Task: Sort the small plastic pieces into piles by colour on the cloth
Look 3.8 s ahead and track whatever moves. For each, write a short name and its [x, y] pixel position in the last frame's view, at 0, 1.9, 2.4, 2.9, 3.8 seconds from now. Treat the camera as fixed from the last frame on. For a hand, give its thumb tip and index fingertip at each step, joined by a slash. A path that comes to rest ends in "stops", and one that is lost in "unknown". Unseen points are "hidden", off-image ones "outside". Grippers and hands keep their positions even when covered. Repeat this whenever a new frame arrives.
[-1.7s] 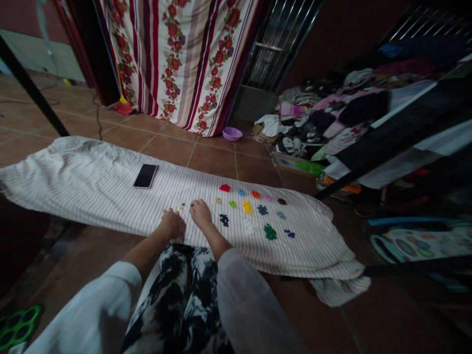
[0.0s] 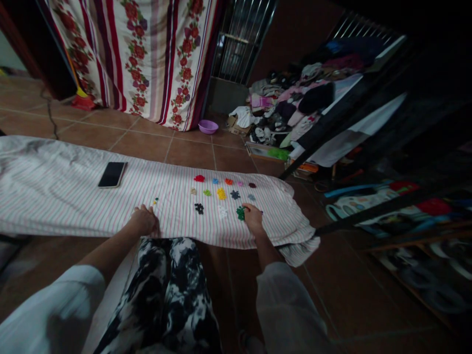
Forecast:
small green plastic piece: [156, 199] [157, 200] [164, 202] [173, 211] [240, 208]
right hand: [247, 210]/[242, 206] [158, 200]/[156, 201] [164, 203]/[163, 203] [176, 213]/[172, 212] [243, 208]/[239, 207]

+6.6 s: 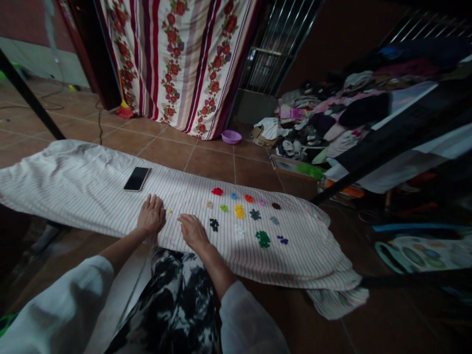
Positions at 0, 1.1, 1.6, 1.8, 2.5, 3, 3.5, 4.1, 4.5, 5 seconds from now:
small yellow plastic piece: [171, 211] [178, 212] [239, 206] [245, 207] [243, 209] hidden hidden hidden hidden hidden
right hand: [182, 225]/[176, 219] [179, 214]/[177, 214] [242, 207]/[237, 204] [248, 208]/[243, 205] [248, 211]/[242, 206] [244, 211]/[238, 204] [243, 211]/[235, 205] [232, 211]/[225, 205] [225, 212]/[223, 206] [210, 204]/[207, 200]

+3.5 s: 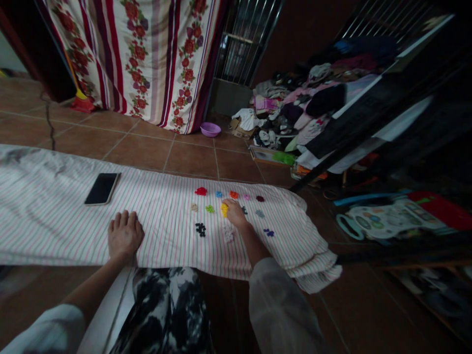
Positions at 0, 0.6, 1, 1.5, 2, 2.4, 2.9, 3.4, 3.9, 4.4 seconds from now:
left hand: [138, 223]/[134, 213] [137, 222]/[134, 213] [137, 222]/[133, 213] [136, 222]/[133, 213] [136, 223]/[133, 213] [150, 228]/[149, 219] [211, 239]/[210, 233] [209, 239]/[210, 230] [199, 245]/[200, 233] [186, 272]/[194, 257]
right hand: [229, 209]/[221, 204] [218, 211]/[211, 206] [211, 213]/[207, 207] [193, 208]/[190, 203] [196, 208]/[192, 202] [215, 245]/[208, 235] [247, 306]/[240, 294] [246, 269]/[236, 259] [223, 235]/[219, 231] [221, 241]/[220, 232]

